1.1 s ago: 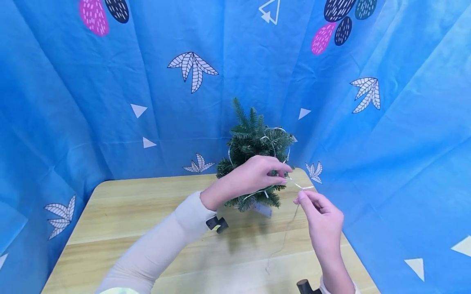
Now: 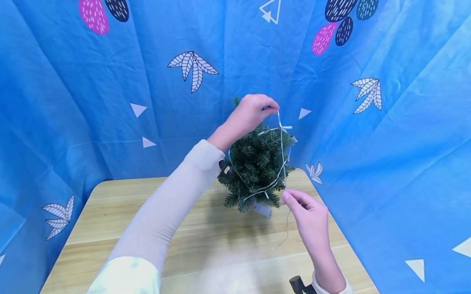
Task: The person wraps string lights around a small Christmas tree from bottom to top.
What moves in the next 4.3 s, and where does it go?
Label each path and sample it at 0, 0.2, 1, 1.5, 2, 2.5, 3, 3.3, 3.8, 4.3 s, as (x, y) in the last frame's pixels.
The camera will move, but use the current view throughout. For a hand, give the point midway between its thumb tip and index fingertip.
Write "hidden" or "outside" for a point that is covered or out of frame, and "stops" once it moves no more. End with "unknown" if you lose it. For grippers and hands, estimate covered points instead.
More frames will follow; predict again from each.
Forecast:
white string lights: (283, 159) (282, 155) (269, 156) (258, 159) (261, 169) (265, 185) (268, 184) (275, 180) (278, 173) (281, 167)
left hand: (276, 110) (277, 96) (248, 79) (222, 97) (220, 126) (233, 148) (239, 157) (262, 173) (270, 183) (270, 181)
right hand: (281, 194) (279, 192) (271, 189) (270, 192) (289, 195) (306, 195) (318, 193) (318, 191) (317, 175) (315, 140)

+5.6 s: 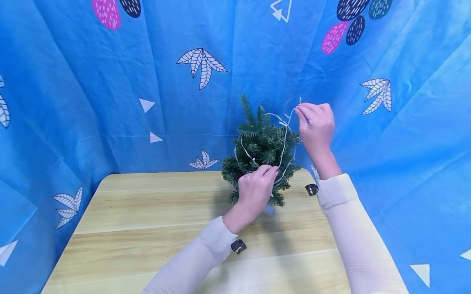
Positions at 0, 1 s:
right hand: (294, 105) (276, 115)

